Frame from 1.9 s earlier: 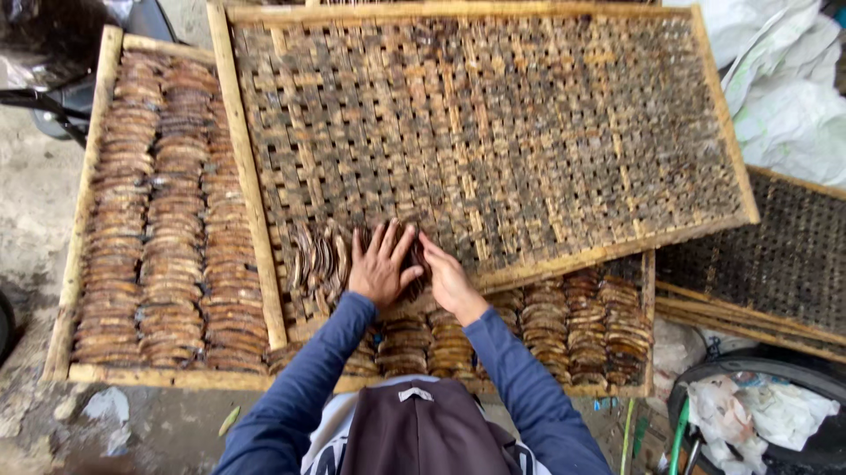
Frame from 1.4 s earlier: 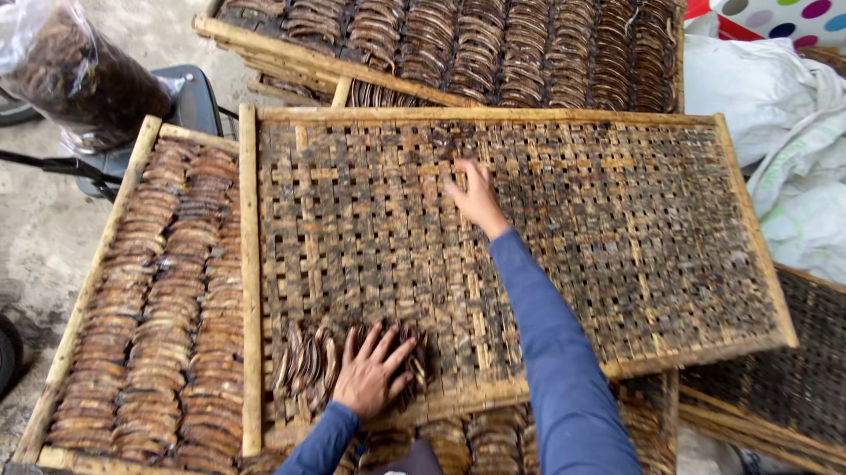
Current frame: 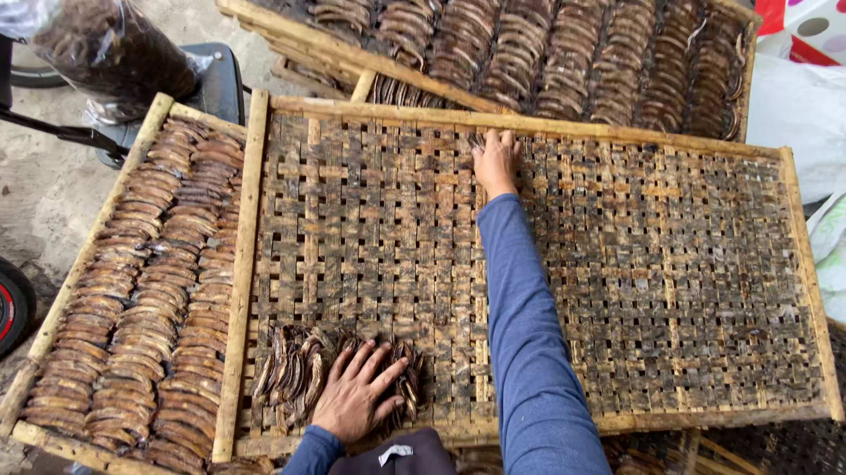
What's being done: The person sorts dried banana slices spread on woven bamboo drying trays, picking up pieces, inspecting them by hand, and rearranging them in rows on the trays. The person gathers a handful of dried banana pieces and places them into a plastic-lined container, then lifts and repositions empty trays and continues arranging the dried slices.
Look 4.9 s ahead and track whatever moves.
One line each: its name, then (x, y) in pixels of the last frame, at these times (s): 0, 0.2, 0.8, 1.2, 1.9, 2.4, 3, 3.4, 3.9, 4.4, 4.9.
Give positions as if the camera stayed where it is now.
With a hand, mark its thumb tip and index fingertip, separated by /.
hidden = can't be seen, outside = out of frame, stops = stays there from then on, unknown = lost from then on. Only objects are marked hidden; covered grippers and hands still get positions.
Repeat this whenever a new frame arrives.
large bunch of dried banana slices: (336, 379) (335, 378) (348, 386) (340, 381) (336, 386) (341, 386) (339, 370) (231, 386) (144, 438) (40, 317) outside
small dark clump of dried banana: (486, 145) (485, 157) (437, 354) hidden hidden hidden hidden hidden hidden hidden hidden
left hand: (401, 398)/(403, 357) (401, 397)/(403, 354) (319, 372)/(349, 341) (313, 361)/(284, 332) (318, 368)/(321, 351) (326, 367)/(337, 338) (319, 362)/(327, 319) (221, 368)/(239, 338) (101, 437)/(130, 402) outside/(29, 281) outside
right hand: (473, 150)/(486, 136) (474, 157)/(480, 142) (439, 357)/(445, 344) (385, 372)/(419, 360) (347, 379)/(411, 379) (360, 394)/(382, 361) (372, 378)/(361, 343) (250, 391)/(261, 357) (185, 434)/(204, 398) (73, 319)/(105, 301) outside

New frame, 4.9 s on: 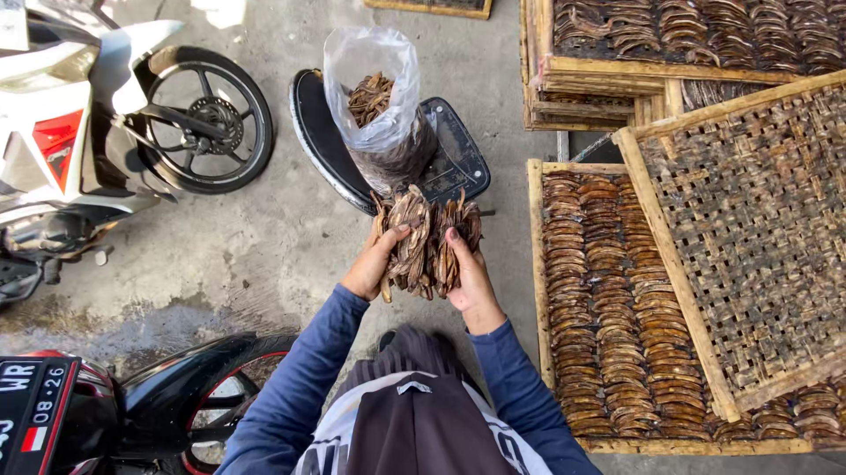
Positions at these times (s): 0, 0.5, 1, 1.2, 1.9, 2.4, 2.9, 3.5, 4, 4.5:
large bunch of dried banana slices: (424, 243) (362, 148) (377, 71) (392, 105) (382, 136) (380, 128) (376, 133) (376, 128) (375, 123) (380, 145)
clear plastic bag of dried bananas: (379, 112) (379, 112) (379, 112) (379, 112) (379, 112) (390, 164) (377, 169) (383, 157) stops
left hand: (403, 228)/(406, 210) (342, 127)/(346, 117) (375, 52)/(372, 45) (390, 84)/(386, 89) (386, 127)/(346, 114) (402, 152)/(367, 103) (399, 164)/(386, 123) (357, 128)/(335, 114) (342, 128)/(333, 134) (344, 111)/(333, 121)
right hand: (454, 231)/(441, 219) (385, 127)/(376, 129) (400, 56)/(381, 61) (403, 85)/(403, 90) (397, 124)/(412, 130) (408, 148)/(437, 149) (397, 185)/(398, 177) (400, 173)/(402, 170) (377, 134)/(358, 111) (355, 143)/(351, 138)

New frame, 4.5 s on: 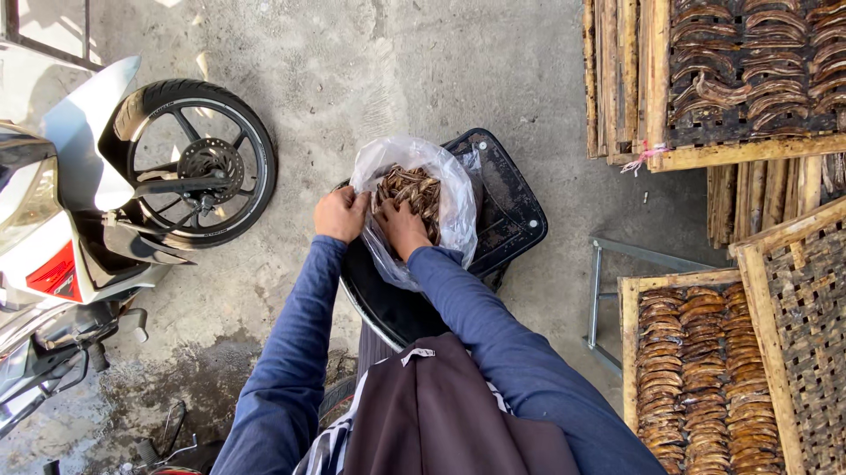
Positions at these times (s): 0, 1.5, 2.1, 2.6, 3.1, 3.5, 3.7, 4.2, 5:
empty woven bamboo tray: (806, 343) (806, 343) (806, 343) (806, 343) outside outside outside outside outside
clear plastic bag of dried bananas: (415, 211) (413, 219) (408, 240) (421, 233) stops
left hand: (367, 193)/(354, 203) (361, 191)/(348, 204) (269, 188)/(242, 166) (354, 261)/(343, 247) (630, 329)/(643, 323) outside/(806, 303) outside outside outside
right hand: (384, 221)/(377, 212) (399, 230)/(386, 208) (480, 263)/(479, 247) (754, 421)/(746, 410) (796, 402)/(773, 389) outside outside outside outside

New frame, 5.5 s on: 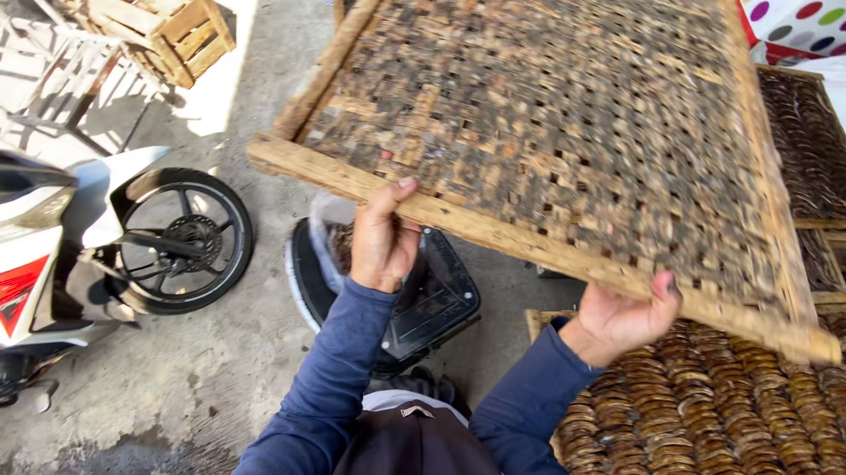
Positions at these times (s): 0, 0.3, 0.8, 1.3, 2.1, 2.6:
empty woven bamboo tray: (542, 112) (376, 73) (284, 60) (262, 93) (288, 92) (309, 27)
left hand: (408, 185)/(393, 148) (232, 162)/(226, 134) (144, 161)/(148, 147) (130, 162)/(135, 161) (168, 81)/(182, 91) (170, 63)/(118, 30)
right hand: (657, 269)/(653, 265) (516, 177)/(509, 169) (401, 153)/(394, 146) (360, 171)/(365, 161) (372, 122)/(374, 125) outside

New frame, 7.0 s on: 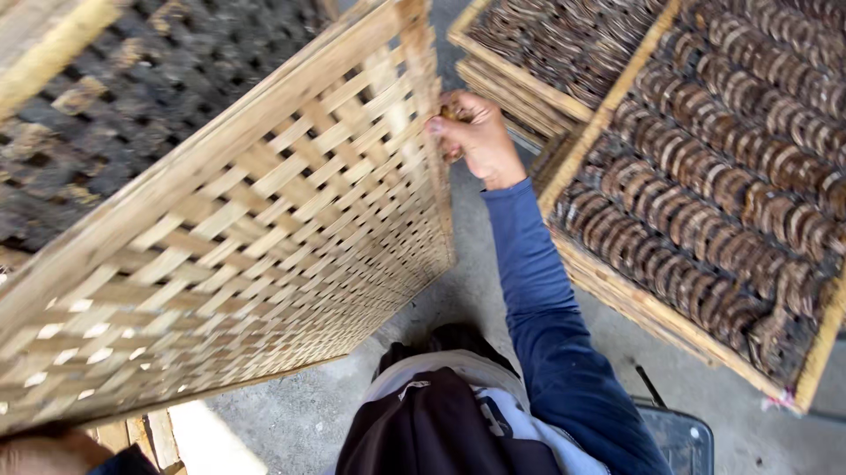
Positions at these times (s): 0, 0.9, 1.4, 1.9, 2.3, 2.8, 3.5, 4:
empty woven bamboo tray: (264, 257) (229, 176) (311, 216) stops
small handful of dried banana slices: (452, 121) (441, 274) (494, 358) (504, 409) outside outside outside outside
left hand: outside (49, 267)/(43, 281) (330, 299)/(335, 285) (490, 384)/(496, 400) (529, 469)/outside outside outside outside
right hand: (431, 121)/(435, 110) (428, 264)/(429, 260) (491, 347)/(488, 339) (500, 416)/(506, 398) outside outside outside outside

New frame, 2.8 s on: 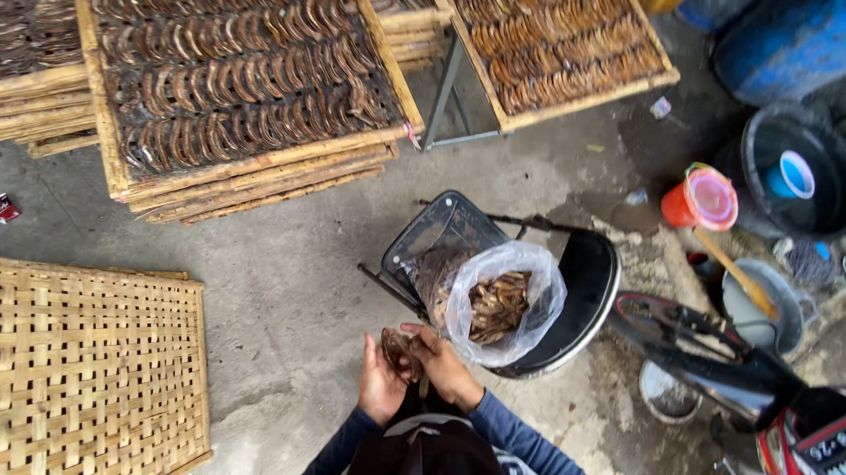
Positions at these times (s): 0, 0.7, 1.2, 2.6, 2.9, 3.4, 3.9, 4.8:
small handful of dried banana slices: (400, 350) (473, 325) (635, 290) (646, 72) (667, 18) outside outside outside
left hand: (371, 336)/(398, 340) (453, 322)/(461, 312) (633, 293)/(635, 291) (641, 81)/(636, 81) (665, 28)/(659, 30) (620, 11)/(618, 11) outside outside
right hand: (413, 345)/(400, 329) (486, 302)/(482, 295) (657, 274)/(648, 263) (675, 51)/(666, 46) outside outside outside outside

